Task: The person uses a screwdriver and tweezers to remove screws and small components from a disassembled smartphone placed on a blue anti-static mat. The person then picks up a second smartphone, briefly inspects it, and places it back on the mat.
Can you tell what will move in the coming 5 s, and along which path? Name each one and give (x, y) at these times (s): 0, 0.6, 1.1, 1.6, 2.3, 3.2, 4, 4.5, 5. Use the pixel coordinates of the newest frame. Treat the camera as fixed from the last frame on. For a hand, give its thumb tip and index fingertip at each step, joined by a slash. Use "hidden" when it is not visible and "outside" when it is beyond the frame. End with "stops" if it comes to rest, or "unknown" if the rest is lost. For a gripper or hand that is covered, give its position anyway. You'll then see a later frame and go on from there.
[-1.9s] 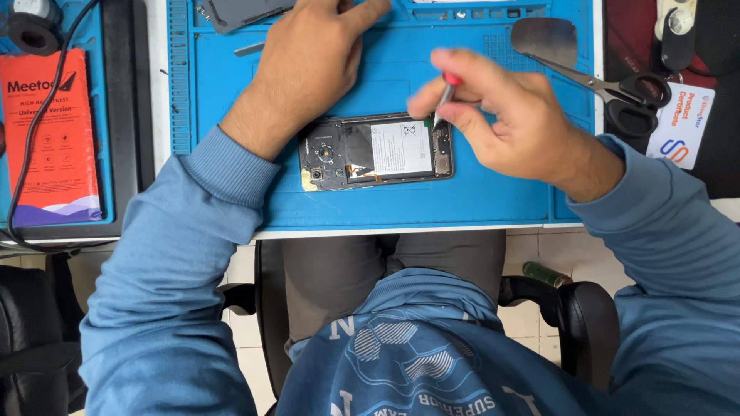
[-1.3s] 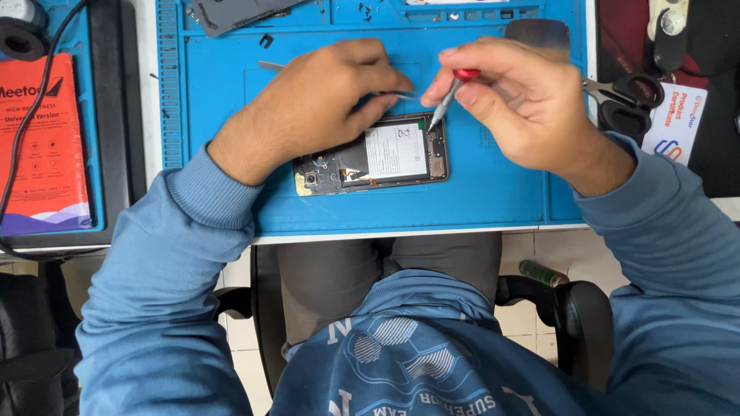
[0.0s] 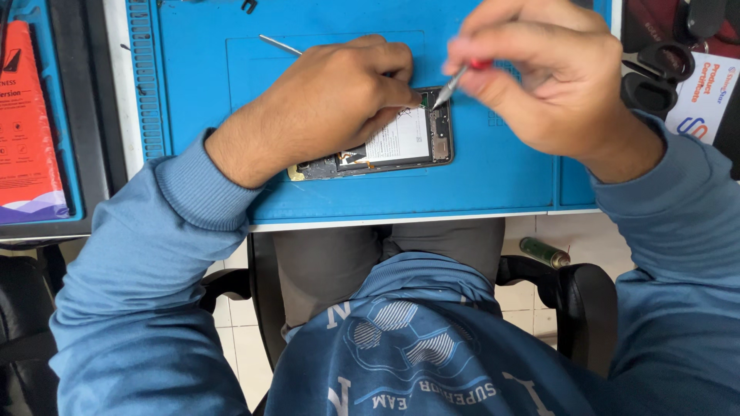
silver screwdriver with red cap: (454, 81) (470, 63) (466, 93) (467, 83) (464, 86) (458, 70) (469, 58) (466, 66) (470, 62)
metal tweezers: (291, 50) (277, 44) (261, 32) (245, 20) (311, 56) (293, 92) (289, 85) (302, 80) (296, 96)
left hand: (401, 111)/(416, 102) (397, 93)/(406, 87) unknown
right hand: (464, 71)/(459, 35) (472, 69)/(478, 36) (465, 96)/(462, 68) (475, 86)/(467, 54) (478, 74)/(465, 52) (453, 99)/(441, 45) (463, 78)/(470, 38) (458, 87)/(463, 41) (462, 82)/(467, 41)

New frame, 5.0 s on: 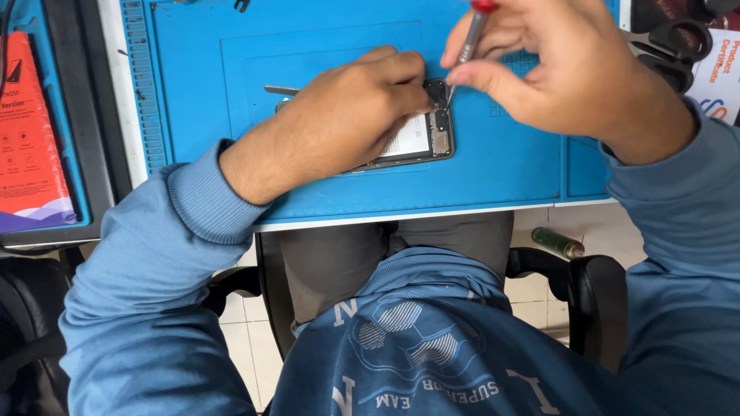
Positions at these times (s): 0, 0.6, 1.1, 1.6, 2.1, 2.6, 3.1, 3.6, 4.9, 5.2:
silver screwdriver with red cap: (467, 49) (456, 68) (452, 78) (446, 87) (450, 81) (449, 90) (453, 87) (445, 92) (455, 107) (463, 92)
metal tweezers: (289, 91) (240, 62) (232, 41) (224, 22) (225, 38) (281, 60) (282, 61) (283, 70) hidden (212, 8)
left hand: (413, 118)/(429, 106) (374, 58)/(384, 51) unknown
right hand: (460, 71)/(463, 27) (444, 90)/(452, 25) (438, 98)/(438, 54) (451, 101)/(437, 68) (464, 85)/(440, 54) (462, 87)/(442, 62) (466, 80)/(453, 60) (447, 105)/(433, 59) (466, 110)/(458, 86) (471, 99)/(462, 78)

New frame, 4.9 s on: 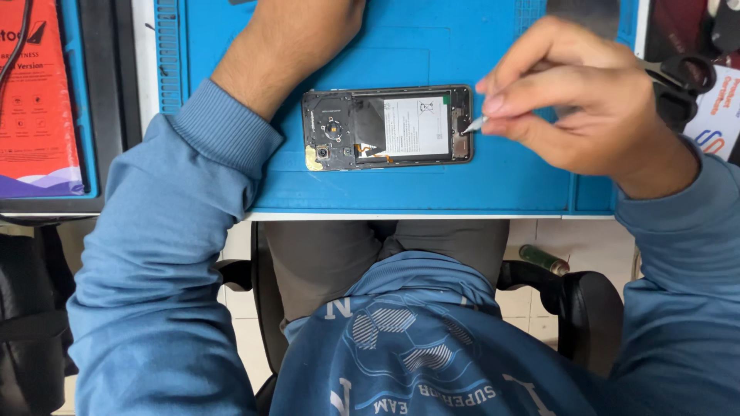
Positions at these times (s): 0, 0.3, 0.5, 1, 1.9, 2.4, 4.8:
silver screwdriver with red cap: (481, 121) (489, 108) (479, 116) (482, 119) (488, 112) (482, 108) hidden
metal tweezers: hidden (249, 9) (303, 55) (313, 69) (324, 71) (325, 78) (252, 4)
right hand: (491, 125)/(487, 101) (496, 115)/(491, 94) (494, 117)/(486, 103) (488, 125)/(479, 108) (482, 111)/(501, 75) (475, 109)/(489, 70) (483, 181)/(476, 169)

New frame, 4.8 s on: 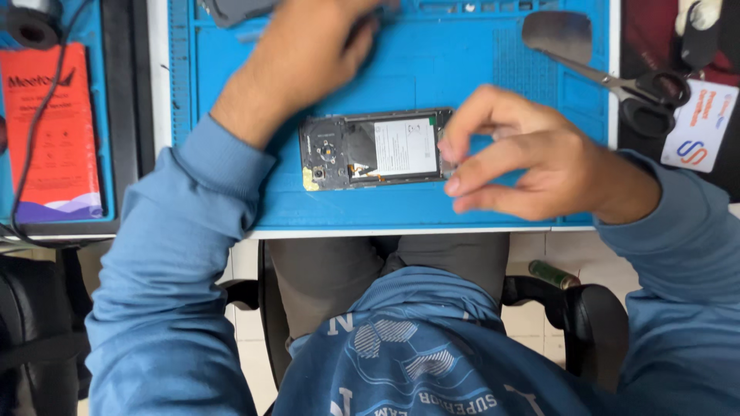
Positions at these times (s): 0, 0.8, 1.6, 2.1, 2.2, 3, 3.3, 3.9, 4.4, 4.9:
disassembled black smartphone: (377, 149) (377, 149) (377, 149) (377, 149) (377, 149) (377, 149) (377, 149) (377, 149) (432, 158) (380, 112)
silver screwdriver with red cap: hidden hidden (447, 157) (463, 138) (465, 141) (467, 144) (456, 152) (480, 181) (512, 132) (522, 118)
metal tweezers: (251, 37) (323, 99) (328, 110) (329, 108) (329, 107) (326, 112) (326, 112) (324, 111) (328, 114) (327, 125)
left hand: (369, 28)/(374, 16) (413, 173)/(429, 159) (414, 176)/(435, 171) (412, 173)/(433, 168) (410, 171)/(432, 168) (421, 177)/(434, 164) (422, 176)/(433, 165) (424, 174)/(431, 165) (430, 161)/(447, 157) (417, 158)/(449, 136)
right hand: (469, 195)/(459, 184) (464, 170)/(450, 166) (453, 173)/(439, 140) (461, 162)/(443, 159) (464, 159)/(441, 163) (450, 157)/(451, 117) (452, 155)/(454, 128) (478, 199)/(474, 182) (475, 151)/(528, 101) (492, 131)/(560, 74)

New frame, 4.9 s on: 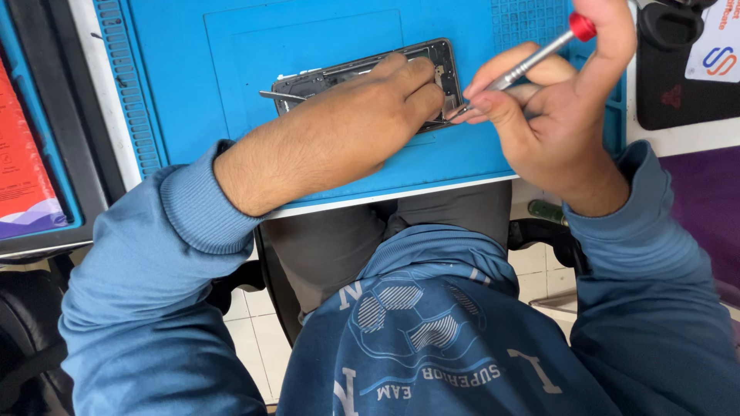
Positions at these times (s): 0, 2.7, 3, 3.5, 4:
disassembled black smartphone: (353, 76) (367, 106) (367, 106) (295, 97) (342, 77)
silver screwdriver with red cap: (523, 68) (502, 97) (498, 95) (495, 111) (503, 107)
metal tweezers: (294, 98) (209, 23) (288, 79) (301, 83) (306, 89)
left hand: (403, 126)/(436, 97) (374, 46)/(381, 29) (418, 129)/(434, 114) (413, 134)/(442, 124) (415, 134)/(441, 121)
right hand: (486, 86)/(571, 7) (505, 96)/(541, 48) (499, 95)/(528, 52) (498, 102)/(528, 66) (494, 103)/(533, 64)

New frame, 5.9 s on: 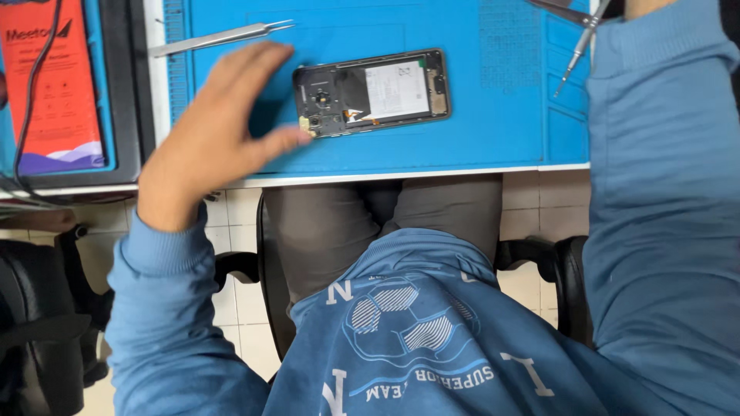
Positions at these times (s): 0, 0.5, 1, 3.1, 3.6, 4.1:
disassembled black smartphone: (372, 92) (390, 85) (406, 97) (389, 23) outside outside
left hand: (298, 132)/(280, 51) (332, 137)/(310, 39) (330, 122)/(319, 74) (309, 59)/(279, 11) unknown

